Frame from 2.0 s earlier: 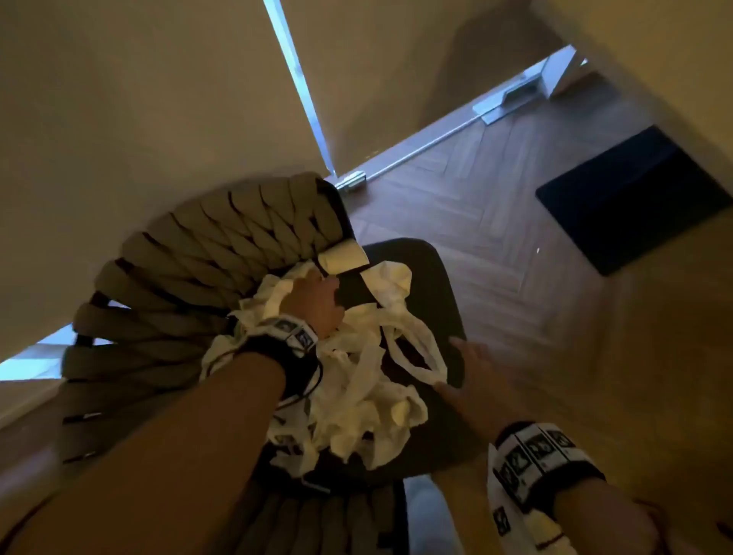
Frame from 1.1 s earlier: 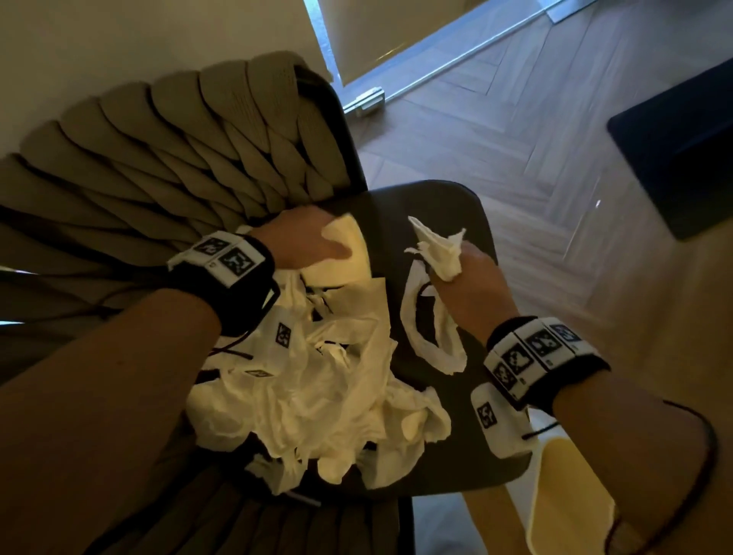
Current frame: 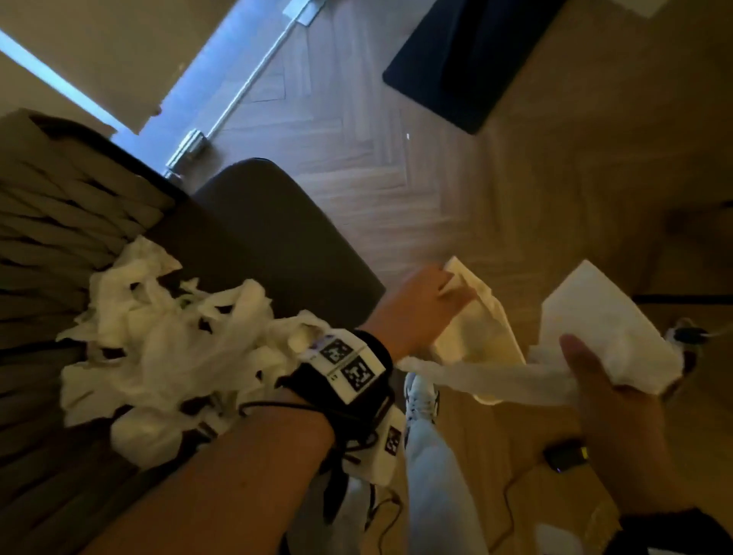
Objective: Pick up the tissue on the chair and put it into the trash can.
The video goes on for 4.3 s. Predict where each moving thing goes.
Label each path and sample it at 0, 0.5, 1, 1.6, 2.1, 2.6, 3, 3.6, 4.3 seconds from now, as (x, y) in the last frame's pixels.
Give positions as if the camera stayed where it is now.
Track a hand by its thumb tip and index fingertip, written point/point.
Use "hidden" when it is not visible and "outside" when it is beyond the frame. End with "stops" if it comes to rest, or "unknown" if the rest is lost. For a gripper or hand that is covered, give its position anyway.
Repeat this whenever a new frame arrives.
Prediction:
flattened paper cup: (472, 315) (523, 322) (491, 331) hidden hidden hidden hidden hidden hidden
white tissue with long tail: (598, 338) (627, 327) (505, 339) hidden hidden hidden hidden hidden hidden
crumpled white tissue: (235, 332) (235, 332) (235, 332) (235, 332) (263, 307) (206, 294) (336, 283) (572, 323) (490, 348)
squashed paper cup: hidden hidden hidden hidden hidden (284, 325) (400, 295) (596, 342) (501, 357)
left hand: (471, 286)/(459, 298) (510, 305)/(498, 316) (496, 342)/(480, 327) (381, 330)/(375, 326) (268, 328)/(255, 283) (201, 297)/(203, 301) (354, 265)/(352, 274) (568, 324)/(579, 320) (489, 352)/(480, 342)
right hand: (563, 332)/(604, 307) (583, 330)/(591, 327) (496, 367)/(505, 354) (394, 339)/(390, 323) (309, 373)/(279, 325) (286, 348)/(288, 330) (363, 326)/(366, 304) (564, 357)/(569, 346) (494, 363)/(500, 346)

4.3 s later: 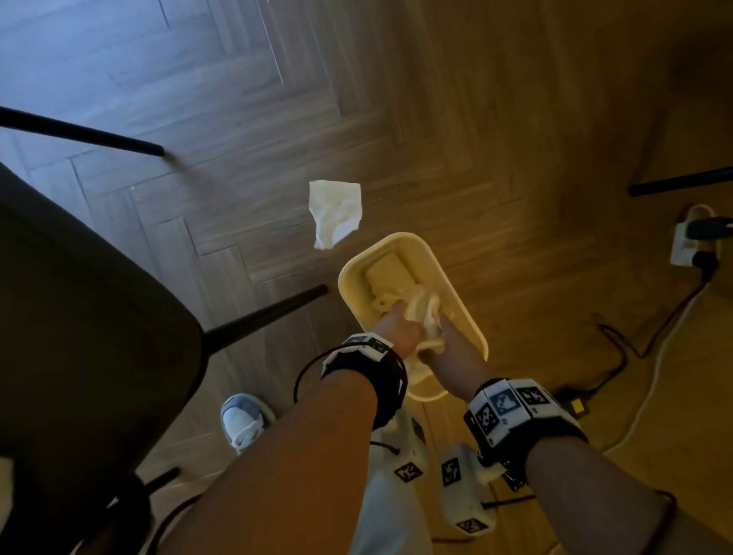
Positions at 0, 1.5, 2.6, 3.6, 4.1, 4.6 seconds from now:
white tissue wad: hidden hidden outside outside hidden (63, 421)
left hand: (416, 320)/(406, 303) (437, 262)/(439, 275) outside outside unknown
right hand: (420, 341)/(432, 308) (430, 273)/(419, 272) (81, 298)/(100, 290) outside outside (95, 274)/(58, 292)

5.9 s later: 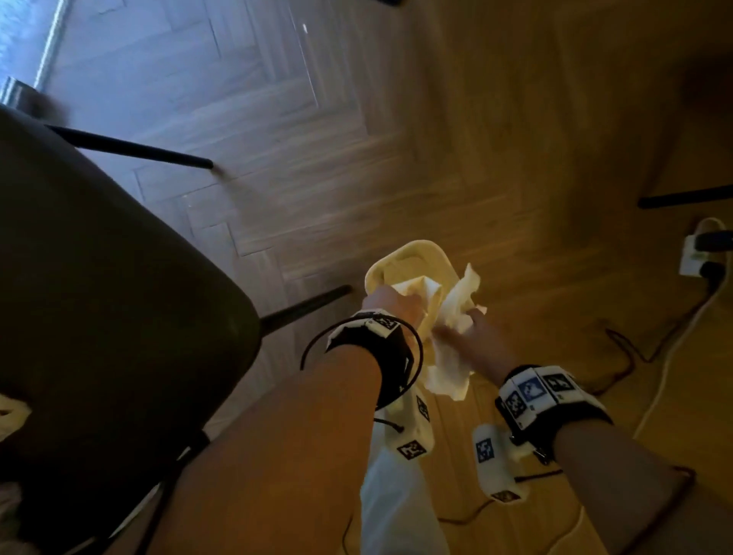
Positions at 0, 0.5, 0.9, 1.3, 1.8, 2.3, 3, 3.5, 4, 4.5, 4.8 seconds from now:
white tissue wad: (455, 332) (415, 312) hidden hidden hidden hidden hidden hidden hidden hidden hidden
twisted white tissue: outside outside outside outside outside outside (110, 430) (469, 427) (462, 384) (444, 352) (419, 344)
crumpled white paper: hidden hidden outside outside outside outside outside (509, 273) (441, 216) (416, 293) (402, 301)
left hand: (427, 295)/(417, 313) (394, 307)/(386, 315) (49, 369)/(49, 361) outside outside outside/(6, 501) outside (506, 259)/(487, 269) (438, 253)/(447, 233) (438, 307)/(426, 317) (396, 321)/(390, 329)
right hand: (430, 325)/(448, 315) (419, 319)/(426, 306) (97, 394)/(104, 386) outside outside outside (98, 368)/(111, 415) (438, 365)/(454, 395) (452, 353)/(467, 382) (457, 330)/(469, 323) (425, 329)/(426, 341)

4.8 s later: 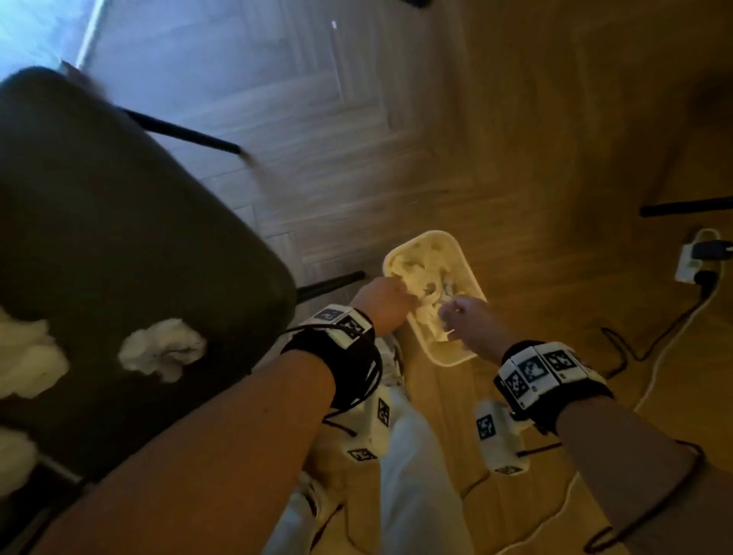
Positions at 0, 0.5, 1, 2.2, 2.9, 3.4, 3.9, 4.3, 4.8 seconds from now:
crumpled paper ball: (163, 349) (187, 336) (111, 325) (75, 305) (130, 306) (430, 324) (488, 347) (455, 323) (427, 317)
white tissue and straw: outside outside outside (31, 450) outside (435, 244) (538, 291) (437, 278) (410, 267)
left hand: (416, 296)/(409, 305) (18, 373)/(32, 368) (69, 468)/(84, 465) outside/(19, 423) (6, 438)/outside (421, 233)/(410, 250) (503, 285)/(500, 294) (442, 281)/(430, 293) (389, 269)/(390, 284)
right hand: (439, 307)/(439, 318) (136, 385)/(103, 317) (44, 366)/(44, 351) (40, 342)/(46, 324) (118, 327)/(123, 323) (418, 332)/(431, 345) (476, 348)/(489, 363) (450, 312)/(468, 307) (415, 274)/(416, 267)

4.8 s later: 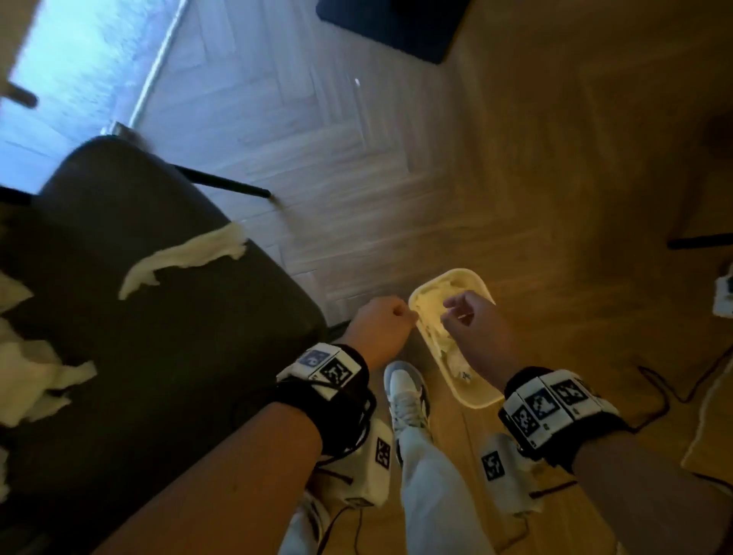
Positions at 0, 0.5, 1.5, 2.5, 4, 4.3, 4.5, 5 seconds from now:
white tissue strip: (186, 256) (186, 256) (101, 316) (182, 290) hidden (539, 360) (505, 357) hidden
stained white napkin: (23, 378) (23, 378) outside (103, 359) hidden (510, 380) (479, 369) (459, 359)
large crumpled tissue: outside outside outside outside (520, 327) (549, 308) (469, 321) (449, 314)
left hand: (415, 310)/(417, 324) (100, 339)/(108, 338) outside (82, 370)/(78, 329) (521, 331)/(510, 317) (523, 316)/(515, 312) (454, 317)/(453, 312) (432, 315)/(435, 310)
right hand: (441, 313)/(441, 306) (171, 287)/(159, 241) (39, 341)/(44, 339) (106, 343)/(134, 325) unknown

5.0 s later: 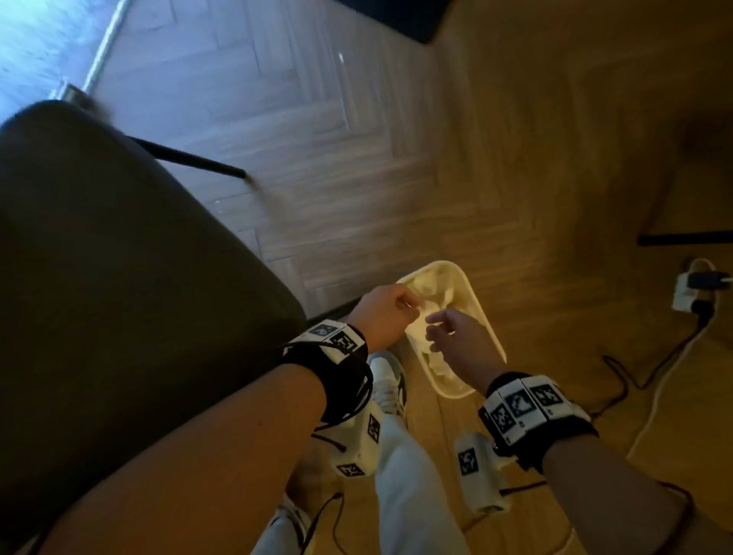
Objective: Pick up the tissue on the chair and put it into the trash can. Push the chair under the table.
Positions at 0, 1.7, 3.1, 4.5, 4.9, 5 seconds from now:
small crumpled tissue: hidden outside (459, 321) hidden hidden hidden
left hand: (416, 310)/(419, 305) outside (446, 324)/(446, 290) unknown
right hand: (430, 325)/(425, 322) outside (450, 332)/(471, 334) outside outside outside

